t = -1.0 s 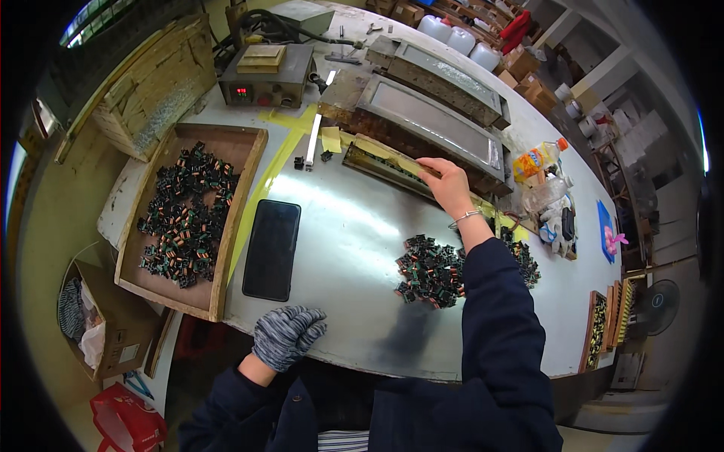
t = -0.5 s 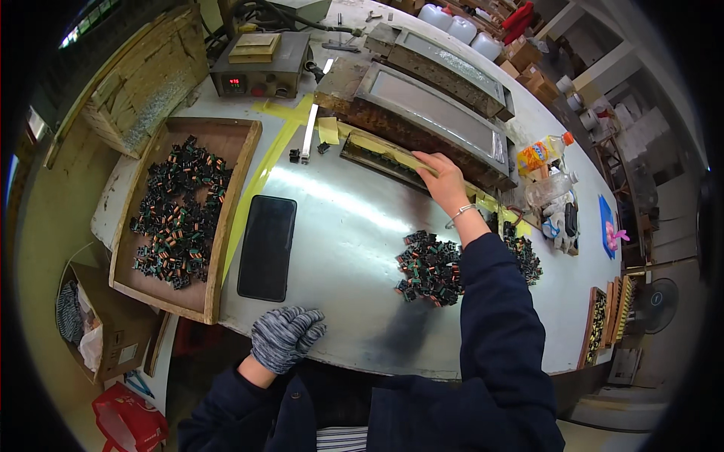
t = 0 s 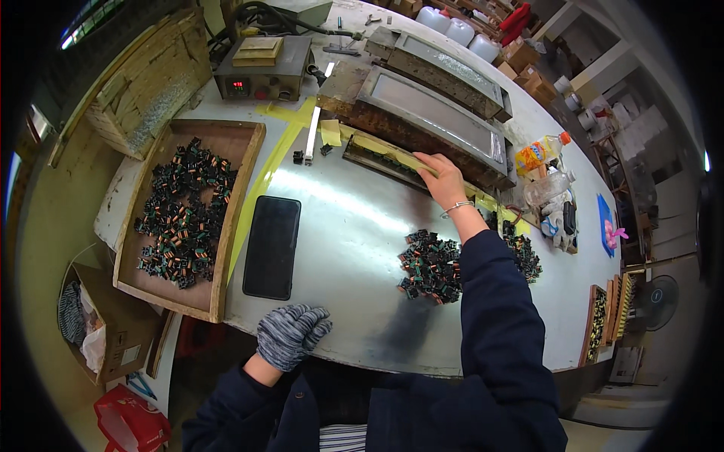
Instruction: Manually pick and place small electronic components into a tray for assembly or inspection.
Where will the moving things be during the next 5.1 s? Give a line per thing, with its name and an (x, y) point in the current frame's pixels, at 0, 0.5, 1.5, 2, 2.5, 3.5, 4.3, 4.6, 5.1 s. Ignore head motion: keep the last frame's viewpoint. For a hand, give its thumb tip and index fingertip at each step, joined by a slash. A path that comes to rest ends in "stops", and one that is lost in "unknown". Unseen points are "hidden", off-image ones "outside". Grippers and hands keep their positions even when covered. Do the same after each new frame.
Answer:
long yellow holder strip with a row of black components: (416, 146) (421, 132) (422, 105) (424, 105) (421, 104) (425, 103) (410, 177) (360, 303) (345, 359)
left hand: (322, 322)/(322, 315) (326, 320)/(326, 313) (331, 306)/(328, 297) (332, 306)/(329, 297) (332, 306)/(328, 297) (332, 308)/(329, 299) (312, 341)/(310, 334) (298, 366)/(295, 361) (293, 382)/(287, 371)

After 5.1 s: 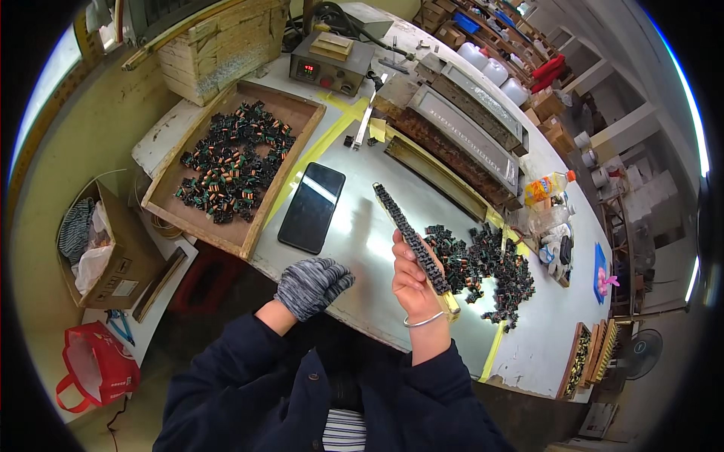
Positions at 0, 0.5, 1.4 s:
right hand: (421, 237)/(401, 234) (422, 241)/(403, 239) (416, 257)/(426, 242)

